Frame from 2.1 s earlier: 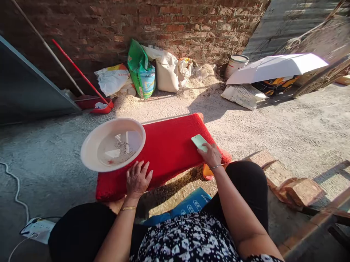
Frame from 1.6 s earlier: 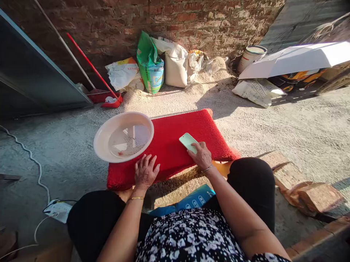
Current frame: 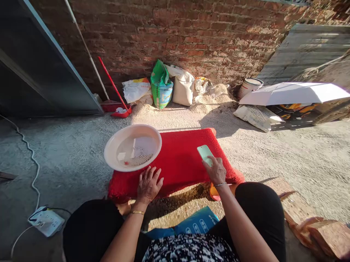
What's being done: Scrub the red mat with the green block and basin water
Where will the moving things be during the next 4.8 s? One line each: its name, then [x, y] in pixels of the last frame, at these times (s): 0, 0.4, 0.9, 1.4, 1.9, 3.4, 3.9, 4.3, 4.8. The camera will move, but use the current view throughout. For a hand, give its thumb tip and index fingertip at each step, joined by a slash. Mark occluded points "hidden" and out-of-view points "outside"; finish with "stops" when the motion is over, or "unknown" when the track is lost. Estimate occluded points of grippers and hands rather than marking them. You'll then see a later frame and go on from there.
light green scrubbing block: [206, 154] [174, 157] [218, 143] [204, 146] [178, 161] [208, 144] [200, 153] [224, 149] [178, 145]
right hand: [204, 161]/[208, 157] [176, 163]/[178, 157] [215, 147]/[218, 147] [204, 151]/[208, 149] [181, 167]/[182, 163] [206, 150]/[211, 148] [200, 158]/[205, 155] [220, 153]/[226, 153] [177, 150]/[182, 148]

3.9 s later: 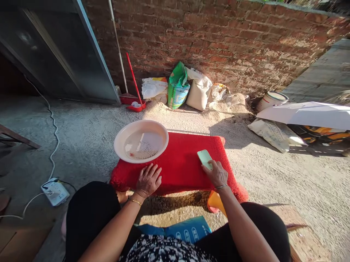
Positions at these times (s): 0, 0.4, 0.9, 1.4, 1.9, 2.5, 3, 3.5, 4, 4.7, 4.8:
light green scrubbing block: [206, 159] [232, 161] [184, 147] [235, 156] [177, 141] [233, 147] [173, 135] [237, 149] [183, 176] [182, 154] [177, 152]
right hand: [205, 165]/[210, 162] [227, 164]/[233, 165] [183, 152]/[188, 150] [229, 157]/[235, 160] [176, 146]/[180, 145] [226, 148]/[232, 152] [173, 140]/[178, 138] [232, 151]/[237, 155] [186, 184]/[188, 181] [181, 159]/[184, 162] [175, 157]/[179, 160]

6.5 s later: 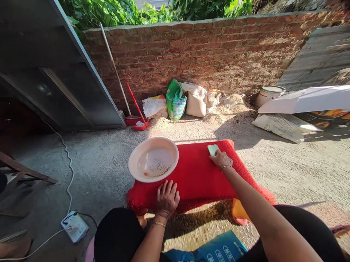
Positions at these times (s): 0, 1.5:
light green scrubbing block: [214, 151] [236, 152]
right hand: [210, 155]/[215, 155] [232, 157]/[238, 158]

